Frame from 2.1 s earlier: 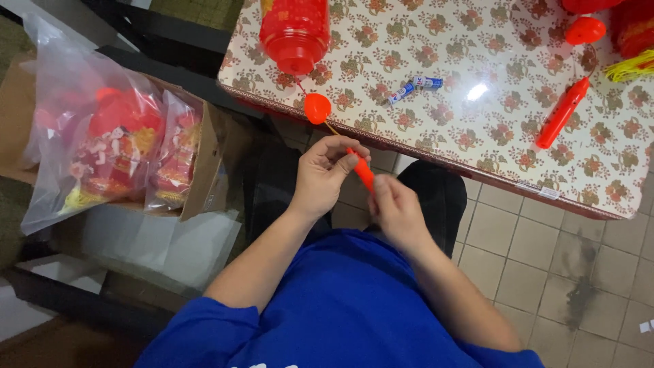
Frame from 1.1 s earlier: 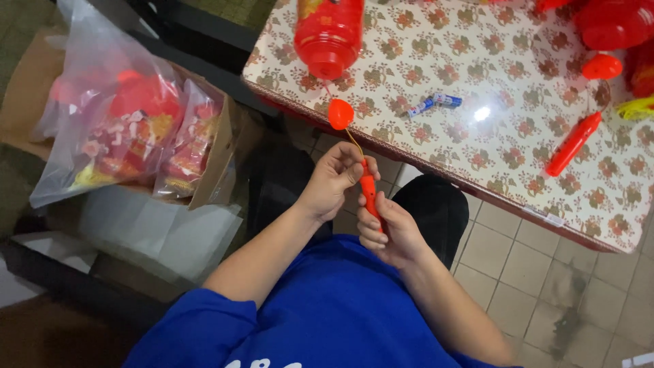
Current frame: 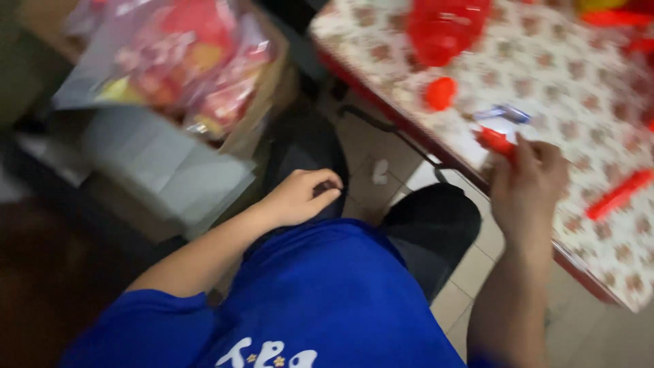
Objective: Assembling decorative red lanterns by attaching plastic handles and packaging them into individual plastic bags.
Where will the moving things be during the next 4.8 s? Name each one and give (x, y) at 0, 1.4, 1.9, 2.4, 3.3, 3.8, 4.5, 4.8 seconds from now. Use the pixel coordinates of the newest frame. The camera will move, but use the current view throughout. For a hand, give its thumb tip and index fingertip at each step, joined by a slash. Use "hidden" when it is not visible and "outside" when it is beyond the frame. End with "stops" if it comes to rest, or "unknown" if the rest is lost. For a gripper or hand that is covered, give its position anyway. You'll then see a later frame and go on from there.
red plastic lantern handle: (503, 146) (505, 150) (518, 154) (536, 159) stops
clear plastic bag: hidden (161, 162) (125, 166) (204, 170) (321, 169) (349, 174) (402, 217) (390, 175)
left hand: (337, 192)/(341, 190) (181, 203)/(185, 204) (92, 212)/(90, 218) (155, 220)/(165, 181) (245, 139)/(255, 134) (271, 137)/(278, 136) (413, 231)/(390, 239) (390, 192)/(373, 189)
right hand: (502, 156)/(516, 133) (493, 141)/(498, 146) unknown

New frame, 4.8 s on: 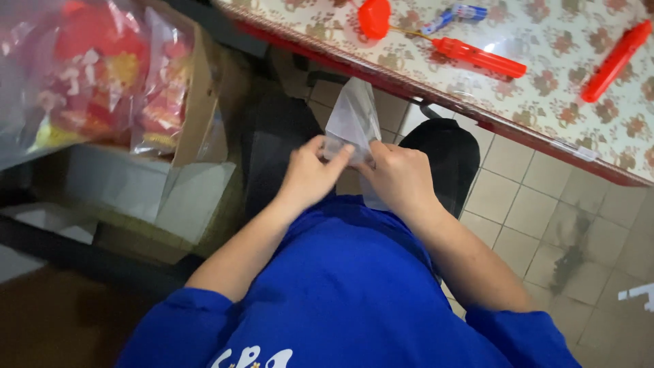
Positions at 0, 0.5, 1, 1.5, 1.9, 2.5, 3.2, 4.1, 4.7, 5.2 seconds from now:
red printed lantern with yellow tassel: outside outside outside outside outside outside outside outside (446, 31) (430, 53)
clear plastic bag: (354, 133) (350, 146) (335, 125) (288, 162) (292, 155) (331, 155) (287, 149) (277, 121) (286, 125) (282, 123)
left hand: (353, 150)/(340, 153) (307, 136)/(293, 152) (393, 224)/(371, 250) (369, 231)/(386, 148) (344, 157)/(351, 144) (387, 185)/(392, 179) (240, 114)/(243, 103) (202, 64)/(214, 59) (248, 70)/(253, 53) (239, 55)/(252, 58)
right hand: (359, 163)/(376, 163) (397, 129)/(402, 111) (317, 159)/(303, 119) (269, 181)/(232, 153) (326, 137)/(298, 129) (322, 173)/(288, 172) outside (461, 25)/outside (515, 71)/outside (486, 89)/(471, 5)

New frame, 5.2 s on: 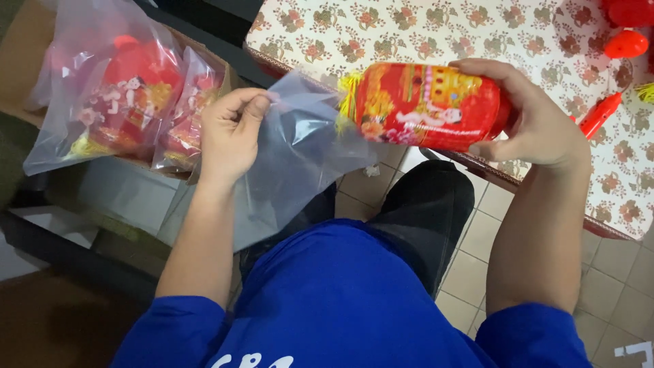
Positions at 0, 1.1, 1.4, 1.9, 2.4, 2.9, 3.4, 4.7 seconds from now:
red printed lantern with yellow tassel: (429, 106) (427, 106) (439, 112) (456, 128) (432, 122) (441, 130) (434, 133) (406, 146)
clear plastic bag: (294, 153) (303, 166) (296, 163) (289, 158) (295, 179) (292, 169) (296, 162) (297, 182)
left hand: (267, 96)/(276, 98) (287, 119)/(297, 115) (261, 106)/(274, 104) (265, 111)/(273, 99) (281, 131)/(293, 128) (272, 120)/(281, 120) (263, 133)/(284, 105) (327, 201)/(317, 201)
right hand: (474, 142)/(463, 74) (466, 150)/(464, 81) (485, 160)/(483, 89) (512, 167)/(494, 89) (475, 159)/(463, 84) (487, 167)/(477, 98) (481, 168)/(466, 104) (454, 173)/(430, 106)

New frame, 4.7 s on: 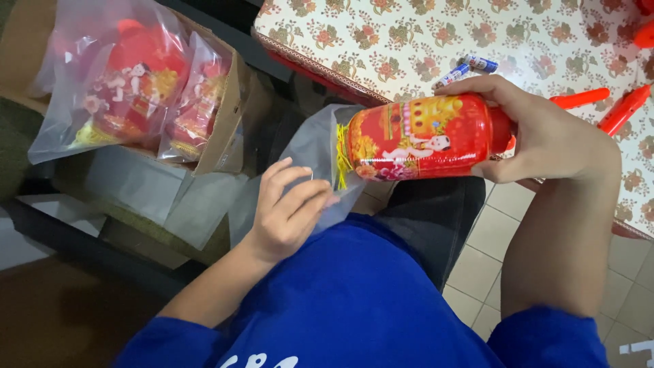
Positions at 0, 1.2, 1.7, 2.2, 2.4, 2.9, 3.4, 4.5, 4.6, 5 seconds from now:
red printed lantern with yellow tassel: (421, 138) (406, 138) (396, 146) (377, 151) (373, 144) (399, 176) (419, 174) (371, 179) (369, 173) (383, 168)
red plastic lantern handle: (574, 100) (540, 104) (514, 107) (402, 151) (386, 153) (414, 156) (436, 138) (376, 137) (376, 136) (370, 146)
clear plastic bag: (307, 174) (366, 183) (373, 164) (364, 165) (365, 157) (389, 169) (436, 156) (383, 145) (387, 136) (375, 154)
left hand: (337, 195)/(327, 194) (376, 116)/(384, 109) (371, 144)/(381, 139) (352, 152)/(365, 145) (335, 144)/(345, 142) (318, 149)/(322, 147) (325, 113)/(323, 105) (305, 138)/(302, 140) (298, 133)/(298, 140) (292, 115)/(296, 114)
right hand: (472, 167)/(448, 95) (544, 114)/(530, 71) (508, 102)/(510, 91) (392, 165)/(384, 155) (408, 184)/(385, 158) (478, 190)/(457, 149) (577, 194)/(573, 187) (508, 135)/(470, 144) (516, 132)/(476, 139) (483, 140)/(458, 150)

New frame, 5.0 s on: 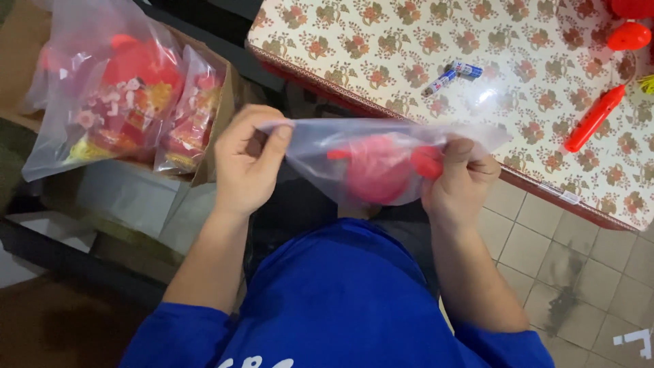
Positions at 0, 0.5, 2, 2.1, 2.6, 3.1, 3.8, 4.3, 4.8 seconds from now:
red printed lantern with yellow tassel: (376, 172) (324, 184) (348, 187) (349, 185) (335, 196) (329, 176) (351, 170) (360, 164) (331, 178)
red plastic lantern handle: (363, 150) (327, 161) (332, 164) (335, 161) (335, 189) (327, 186) (345, 191) hidden hidden
clear plastic bag: (368, 158) (326, 169) (337, 154) (342, 151) (345, 170) (325, 171) (344, 153) (358, 132) (346, 152)
left hand: (286, 123)/(290, 123) (229, 143)/(237, 135) (254, 164)/(236, 108) (277, 163)/(271, 134) (300, 179)/(305, 180) (301, 183)/(299, 167) (261, 148)/(281, 153) (262, 142)/(274, 142) (268, 160)/(276, 176)
right hand: (470, 141)/(446, 152) (401, 234)/(411, 107) (427, 147)/(408, 174) (432, 146)/(412, 164) (351, 199)/(361, 118) (341, 147)/(355, 152) (451, 181)/(435, 113) (444, 143)/(429, 148) (421, 158)/(414, 157)

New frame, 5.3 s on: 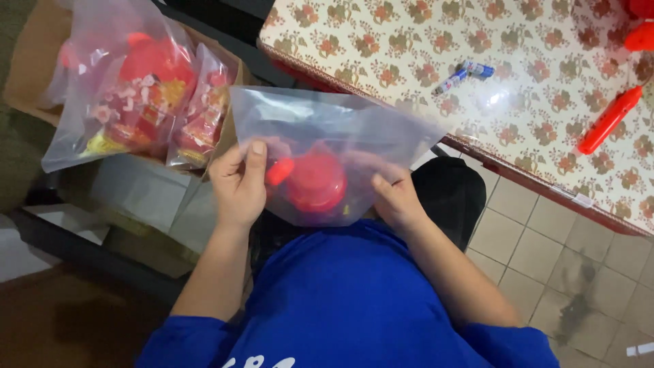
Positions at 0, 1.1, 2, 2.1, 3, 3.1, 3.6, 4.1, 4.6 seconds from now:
red printed lantern with yellow tassel: (317, 182) (320, 192) (323, 189) (322, 192) (319, 183) (315, 178) (24, 90) outside (66, 58)
clear plastic bag: (327, 151) (320, 165) (340, 170) (340, 171) (317, 180) (311, 177) outside outside (59, 50)
bagged red lantern: (138, 94) (138, 94) (138, 94) (138, 94) (138, 94) (138, 94) (108, 97) (78, 100) (105, 102)
left hand: (259, 140)/(278, 143) (286, 155)/(271, 135) (300, 197)/(299, 171) (298, 200)/(297, 174) (303, 197)/(280, 166) (299, 193)/(273, 160) (49, 194)/outside outside (73, 54)/(51, 26)
right hand: (362, 167)/(358, 178) (359, 166)/(358, 182) (370, 167)/(406, 132) (373, 165)/(406, 135) (359, 188)/(336, 165) (318, 219)/(327, 156) (109, 172)/(82, 119) (121, 125)/(84, 72) (126, 119)/(96, 82)

